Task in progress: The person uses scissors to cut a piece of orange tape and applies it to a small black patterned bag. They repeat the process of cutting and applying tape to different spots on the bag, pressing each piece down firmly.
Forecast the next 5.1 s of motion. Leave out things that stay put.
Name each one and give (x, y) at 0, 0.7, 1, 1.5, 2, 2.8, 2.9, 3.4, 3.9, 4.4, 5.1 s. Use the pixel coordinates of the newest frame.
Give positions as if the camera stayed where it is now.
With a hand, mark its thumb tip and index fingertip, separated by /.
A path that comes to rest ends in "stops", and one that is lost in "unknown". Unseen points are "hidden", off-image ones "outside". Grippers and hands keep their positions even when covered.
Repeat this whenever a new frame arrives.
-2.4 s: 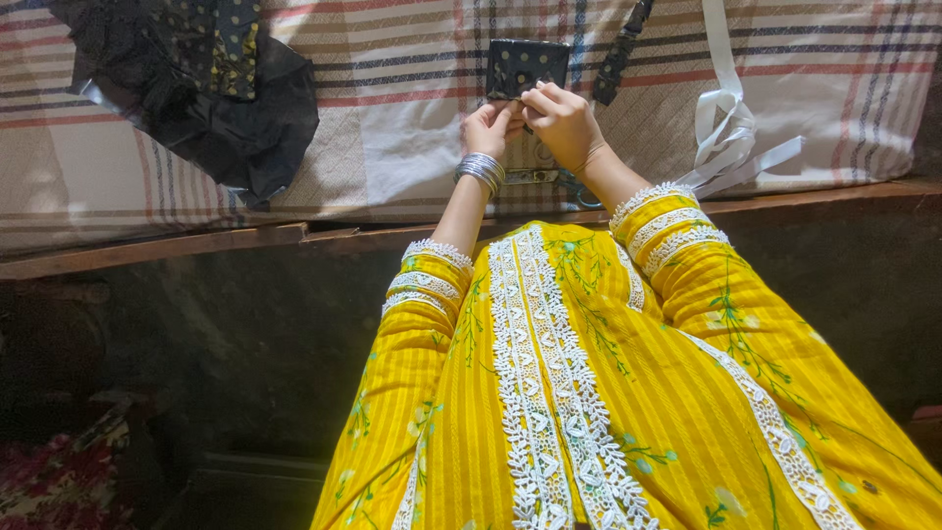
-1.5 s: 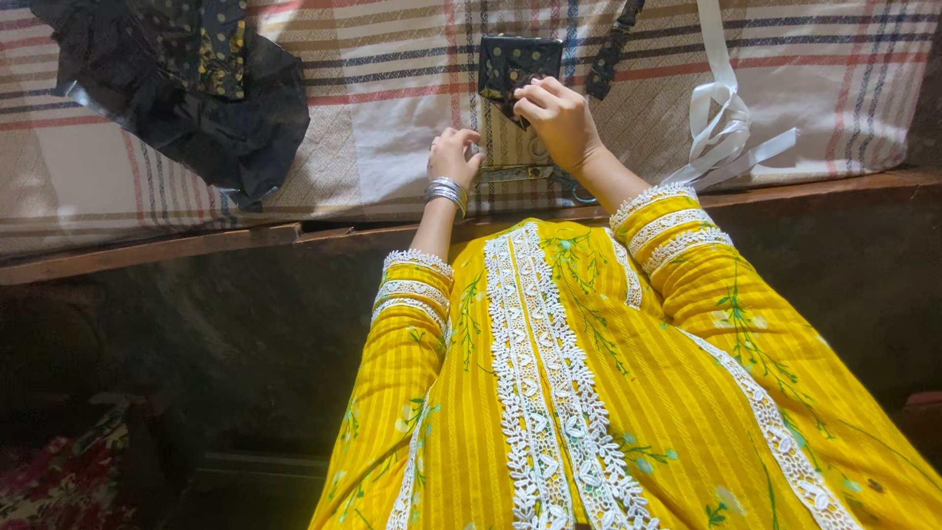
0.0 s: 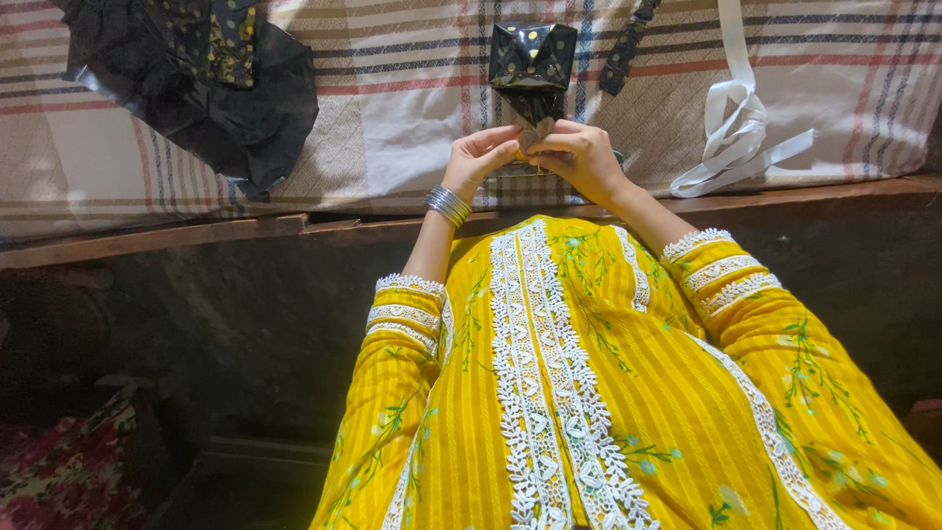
orange tape roll: (533, 144) (519, 173) (518, 176) (489, 146) (476, 127) (466, 123) (465, 118) (463, 115) (471, 109) (471, 106) (458, 114)
teal-handled scissors: (539, 171) (539, 171) (539, 171) (539, 171) (546, 171) (541, 184) (540, 180) (532, 169) (517, 162) stops
left hand: (511, 148)/(515, 131) (493, 126)/(499, 124) (482, 128)/(487, 126) (469, 137)/(479, 131) (440, 133)/(453, 126) (434, 133)/(443, 124) (436, 132)/(446, 123) (436, 131)/(444, 118) (442, 131)/(449, 117) (444, 134)/(452, 119) (439, 140)/(448, 139)
right hand: (534, 163)/(531, 148) (541, 184)/(531, 172) (537, 189)/(526, 173) (577, 173)/(569, 153) (586, 174)/(580, 155) (570, 213)/(582, 200) (563, 211)/(584, 204) (545, 188)/(568, 201) (531, 170)/(550, 195) (527, 174)/(548, 196) (559, 195)/(547, 177)

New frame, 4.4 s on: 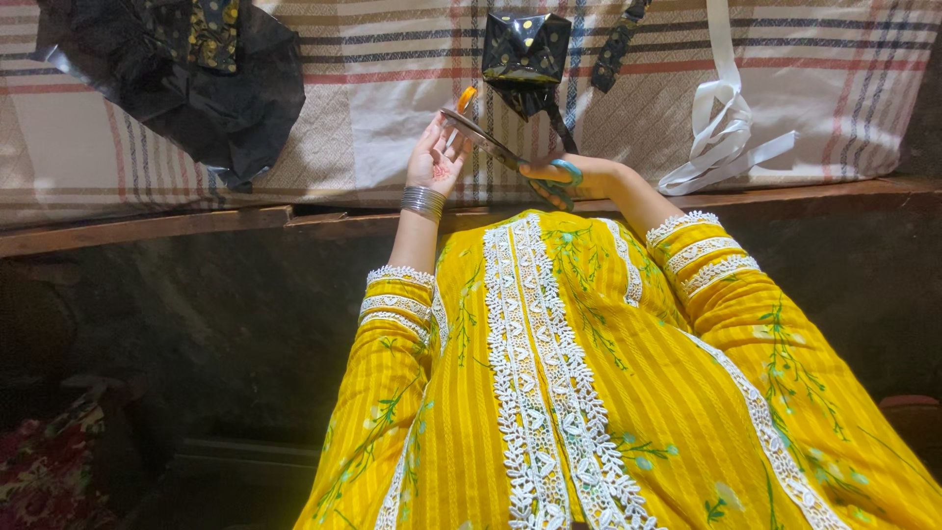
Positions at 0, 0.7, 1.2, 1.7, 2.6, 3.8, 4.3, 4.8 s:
cut piece of clear tape: hidden hidden (499, 122) (526, 125) (571, 91) (529, 86) (534, 66) (536, 81)
left hand: (436, 126)/(443, 112) (430, 133)/(440, 132) (468, 118)/(481, 113) (528, 134)/(512, 114) (512, 51)/outside (511, 82)/(522, 69) (518, 79)/(526, 61) (519, 72)/(516, 69)
right hand: (521, 170)/(541, 193) (550, 191)/(538, 173) (534, 112)/(516, 134) (546, 106)/(530, 128) (590, 90)/(579, 80) (544, 103)/(530, 93) (538, 97)/(525, 77) (547, 107)/(538, 92)

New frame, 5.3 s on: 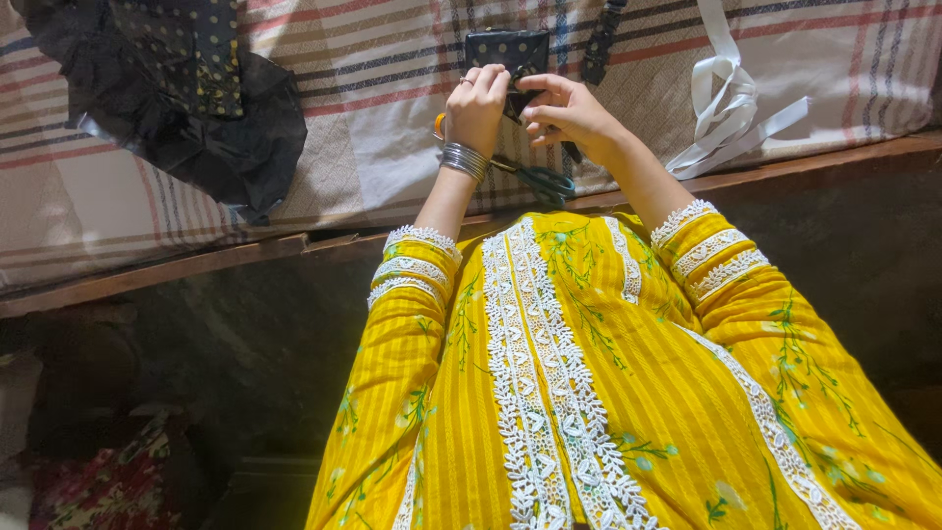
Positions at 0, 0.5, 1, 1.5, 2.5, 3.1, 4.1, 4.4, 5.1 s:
left hand: (498, 91)/(502, 74) (490, 110)/(500, 72) (478, 86)/(473, 44) (492, 75)/(481, 63) (499, 87)/(474, 65) (490, 74)/(496, 78) (494, 77)/(476, 70) stops
right hand: (528, 114)/(520, 85) (543, 96)/(539, 73) (519, 88)/(516, 57) (512, 78)/(505, 60) (505, 93)/(501, 71) (507, 90)/(501, 77) (527, 81)/(522, 51) (528, 82)/(521, 56) (518, 104)/(507, 88)

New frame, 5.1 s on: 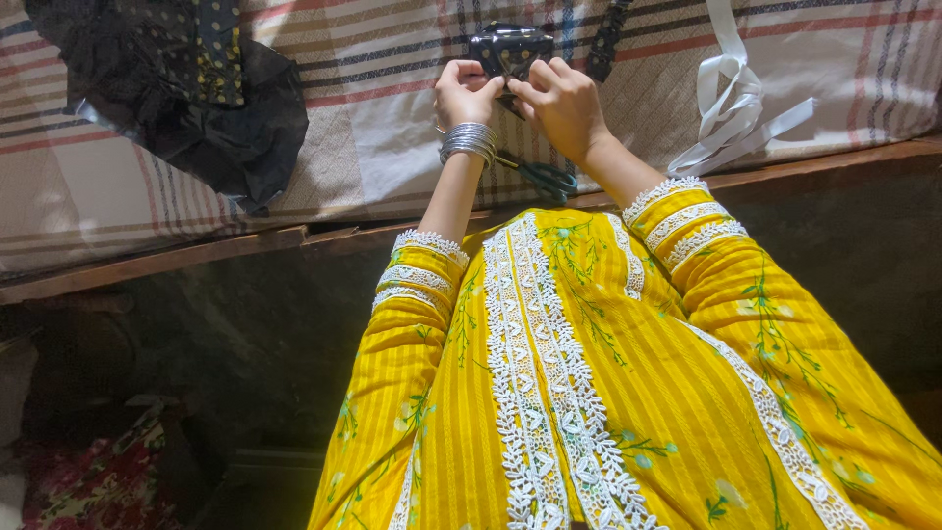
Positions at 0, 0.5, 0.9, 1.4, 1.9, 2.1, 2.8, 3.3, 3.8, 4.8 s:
cut piece of clear tape: hidden hidden (540, 77) (542, 77) (522, 86) (520, 89) (520, 99) (525, 86) (516, 104) (507, 77)
left hand: (502, 80)/(480, 71) (498, 79)/(481, 73) (501, 93)/(508, 73) (503, 112)/(513, 74) (504, 96)/(507, 73) (510, 94)/(512, 78) (507, 110)/(507, 110) (487, 93)/(491, 38) (499, 61)/(509, 57) (497, 54)/(517, 52)
right hand: (523, 102)/(513, 85) (520, 97)/(513, 84) (558, 75)/(569, 34) (553, 71)/(563, 50) (535, 85)/(541, 65) (530, 94)/(535, 73) (526, 98)/(526, 86) (541, 84)/(541, 78) (530, 103)/(529, 98) (511, 77)/(526, 58)

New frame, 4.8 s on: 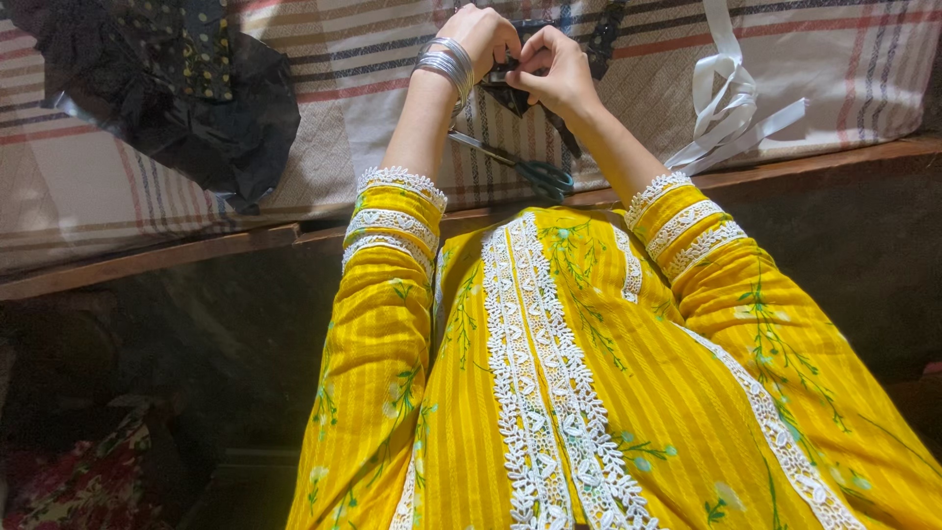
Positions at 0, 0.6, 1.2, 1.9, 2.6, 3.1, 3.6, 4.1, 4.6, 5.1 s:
left hand: (494, 51)/(515, 49) (497, 49)/(513, 51) (500, 50)/(515, 53) (499, 72)/(509, 60) (484, 69)/(509, 58) (469, 49)/(462, 18) (506, 78)/(473, 26) (500, 82)/(480, 29) (477, 67)/(475, 37) (445, 142)/(433, 130)
right hand: (510, 75)/(524, 56) (511, 74)/(528, 58) (510, 70)/(527, 57) (513, 75)/(530, 62) (524, 77)/(552, 74) (538, 71)/(555, 67) (514, 70)/(561, 9) (522, 78)/(559, 6) (541, 69)/(566, 18) (519, 112)/(510, 101)

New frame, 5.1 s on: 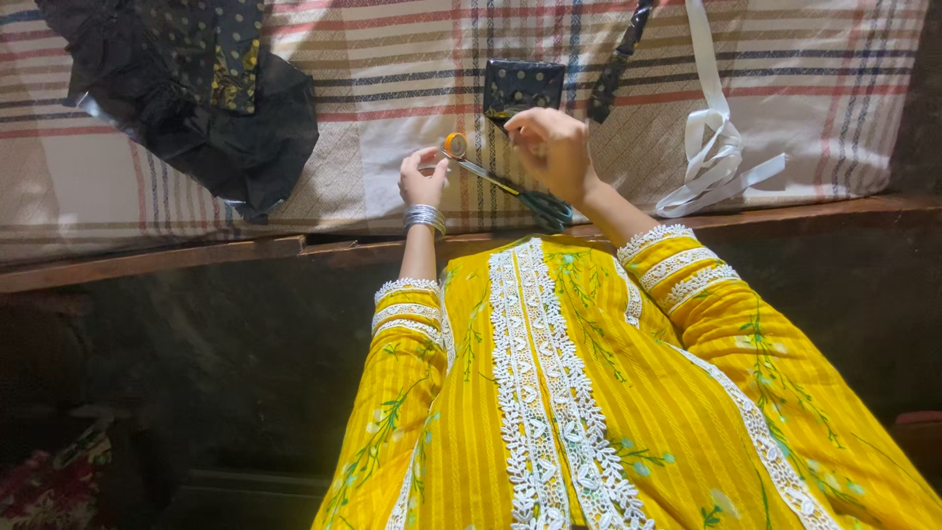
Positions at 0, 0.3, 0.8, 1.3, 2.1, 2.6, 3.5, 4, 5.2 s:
orange tape roll: (455, 146) (458, 146) (449, 131) (447, 112) (470, 124) (477, 141) (454, 148) hidden (439, 137)
teal-handled scissors: (515, 191) (515, 191) (515, 191) (515, 191) (515, 191) (515, 191) (515, 191) (508, 181) (536, 178)
left hand: (445, 162)/(434, 150) (457, 149)/(445, 144) (439, 137)/(438, 132) (432, 133)/(445, 121) (454, 134)/(465, 122) (448, 140)/(473, 140) (462, 158)/(447, 148) (460, 170)/(454, 155) (448, 175)/(444, 153)
right hand: (520, 137)/(512, 126) (506, 177)/(502, 167) (508, 186)/(502, 168) (491, 153)/(482, 154) (507, 142)/(494, 146) (507, 153)/(491, 156) (501, 161)/(479, 166) (537, 210)/(537, 193) (551, 215)/(569, 194)

